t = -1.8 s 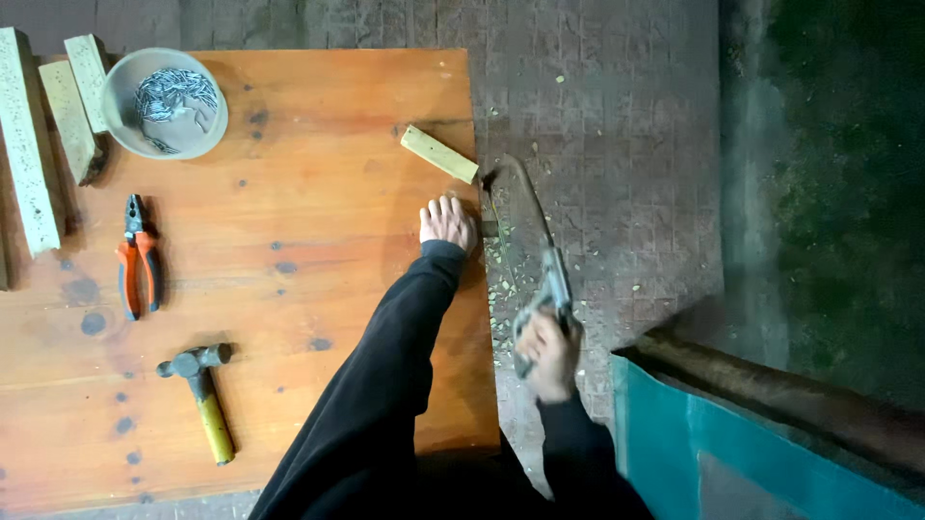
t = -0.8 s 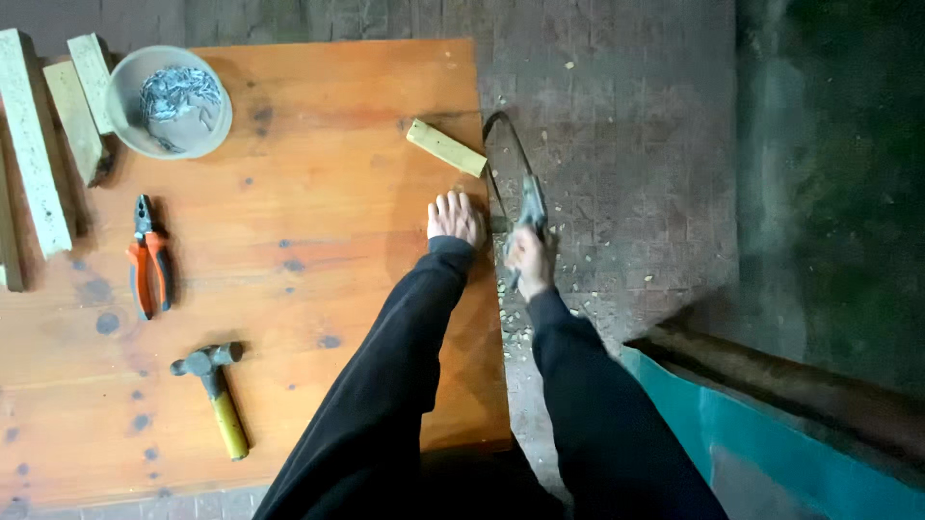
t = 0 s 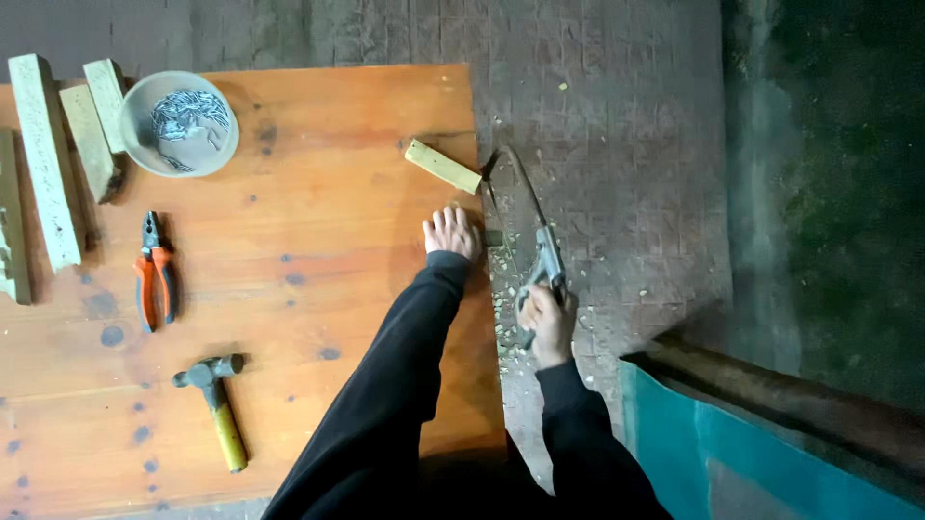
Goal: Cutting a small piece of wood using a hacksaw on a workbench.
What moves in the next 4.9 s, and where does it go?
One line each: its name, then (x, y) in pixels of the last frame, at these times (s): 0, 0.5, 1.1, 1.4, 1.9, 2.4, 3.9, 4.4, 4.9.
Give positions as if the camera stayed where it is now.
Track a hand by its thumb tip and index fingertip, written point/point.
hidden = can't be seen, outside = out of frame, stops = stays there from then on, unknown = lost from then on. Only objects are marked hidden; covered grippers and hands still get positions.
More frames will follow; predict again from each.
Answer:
hacksaw with grey handle: (543, 240) (544, 264) (524, 236) (515, 215) (525, 202) (530, 250) (533, 223) (525, 213) (514, 200)
right hand: (530, 284)/(539, 315) (527, 315)/(540, 346) (507, 278)/(510, 303) (497, 257)/(502, 282) (508, 239)/(513, 262) (513, 309)/(519, 338) (514, 267)/(516, 293) (501, 258)/(507, 281) (500, 252)/(502, 271)

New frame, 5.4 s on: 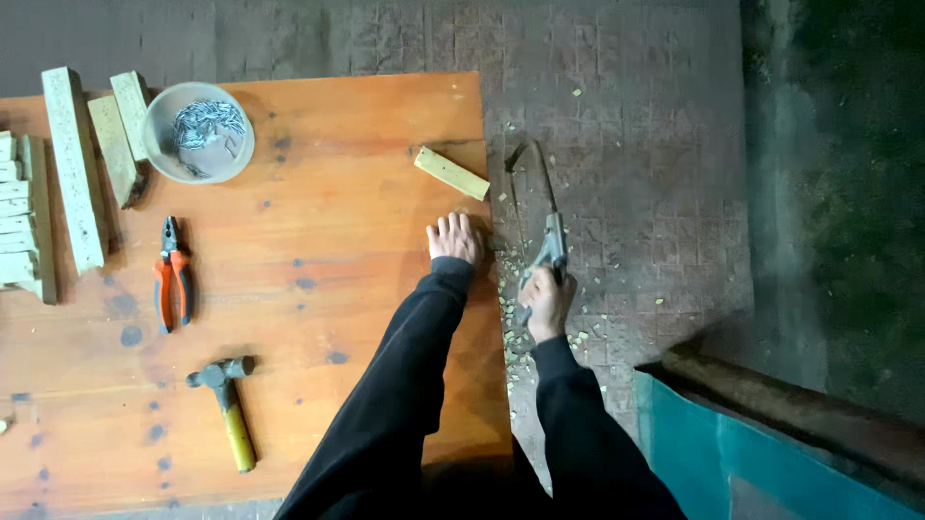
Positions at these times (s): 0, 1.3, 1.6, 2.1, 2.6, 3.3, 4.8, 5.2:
hacksaw with grey handle: (552, 225) (524, 230) (521, 239) (529, 240) (549, 271) (530, 210) (535, 254) (541, 245)
left hand: (477, 235)/(464, 229) (477, 233)/(464, 224) (473, 239)/(468, 228) (481, 228)/(468, 222) (478, 225)/(465, 219) (481, 225)/(467, 220) (481, 225)/(468, 218) (480, 221)/(465, 210)
right hand: (534, 266)/(536, 289) (508, 274)/(511, 294) (503, 290)/(507, 314) (516, 297)/(520, 319) (532, 331)/(541, 359) (515, 252)/(518, 276) (518, 302)/(523, 333) (522, 300)/(527, 327)

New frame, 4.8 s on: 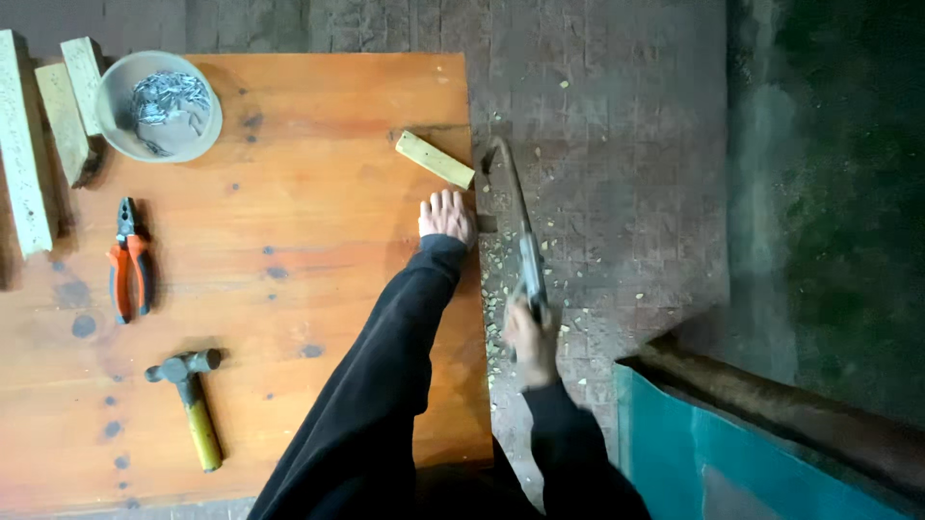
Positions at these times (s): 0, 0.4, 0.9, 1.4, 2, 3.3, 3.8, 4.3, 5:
hacksaw with grey handle: (528, 243) (533, 234) (519, 189) (515, 179) (537, 217) (522, 192) (521, 189) (539, 244) (527, 230)
right hand: (508, 293)/(513, 325) (512, 291)/(517, 318) (506, 226)/(511, 242) (500, 199)/(509, 215) (524, 252)/(537, 278) (506, 222)/(519, 246) (509, 222)/(511, 244) (520, 301)/(529, 330) (507, 284)/(514, 314)

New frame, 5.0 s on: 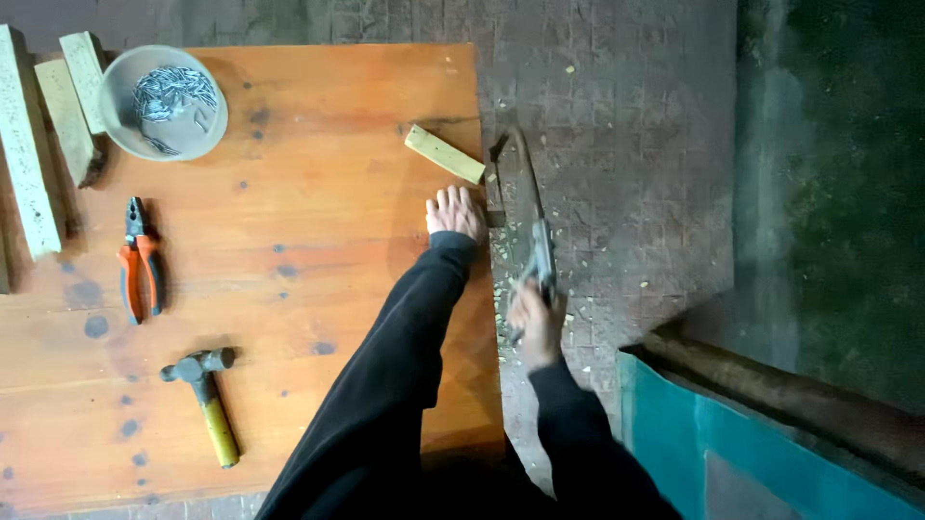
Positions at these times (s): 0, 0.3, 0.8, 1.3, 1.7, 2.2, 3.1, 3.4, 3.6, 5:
hacksaw with grey handle: (539, 230) (542, 215) (544, 220) (525, 184) (535, 203) (584, 190) (547, 234) (535, 230) (546, 264) (546, 252)
right hand: (519, 284)/(526, 313) (525, 261)/(533, 287) (526, 262)/(538, 286) (511, 199)/(529, 214) (515, 226)/(527, 246) (569, 221)/(581, 248) (521, 283)/(529, 311) (518, 283)/(522, 311) (526, 327)/(534, 359) (521, 309)/(532, 338)

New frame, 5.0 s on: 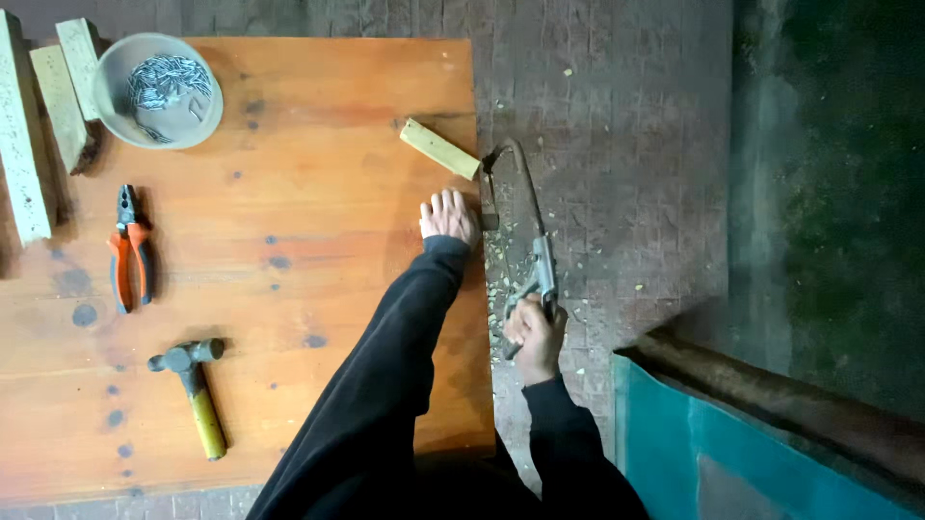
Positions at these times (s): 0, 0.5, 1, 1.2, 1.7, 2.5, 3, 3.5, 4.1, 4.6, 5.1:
hacksaw with grey handle: (541, 246) (532, 228) (524, 205) (535, 245) (522, 220) (518, 205) (527, 207) (522, 214) (529, 210) (511, 233) (535, 253)
right hand: (515, 302)/(525, 331) (513, 279)/(518, 306) (503, 246)/(510, 264) (509, 299)/(516, 329) (502, 272)/(510, 294) (500, 239)/(505, 258) (504, 244)/(511, 267) (504, 256)/(513, 273) (511, 245)/(519, 271) (503, 282)/(511, 304) (516, 306)/(522, 336)

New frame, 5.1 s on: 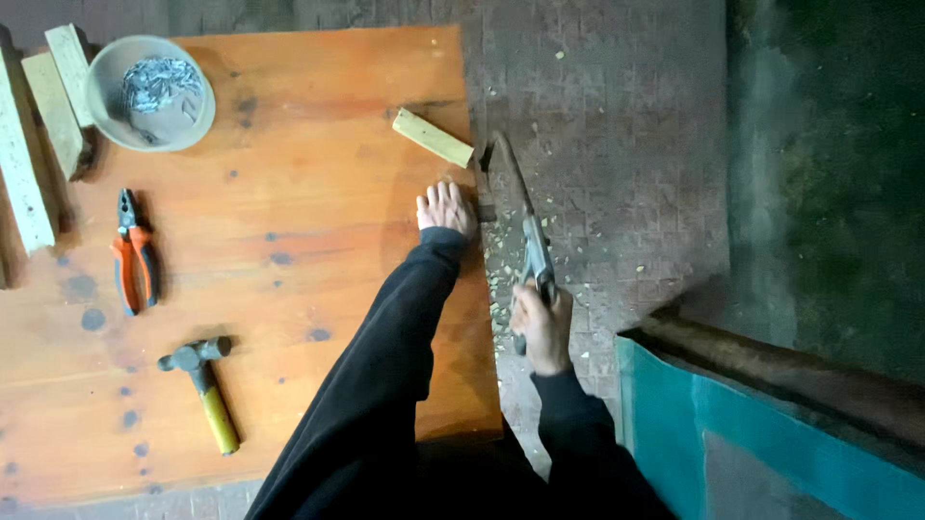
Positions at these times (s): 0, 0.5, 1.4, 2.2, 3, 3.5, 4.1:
hacksaw with grey handle: (530, 231) (517, 205) (533, 221) (519, 208) (528, 211) (562, 227) (545, 257)
left hand: (467, 206)/(454, 198) (466, 203)/(453, 198) (459, 196)/(446, 184) (461, 200)/(448, 195) (466, 196)/(453, 188) (474, 187)/(456, 186) (447, 207)/(446, 196)
right hand: (514, 285)/(521, 314) (503, 244)/(509, 265) (514, 266)/(524, 293) (508, 251)/(515, 270) (511, 248)/(516, 262) (553, 279)/(565, 310) (540, 310)/(554, 341)

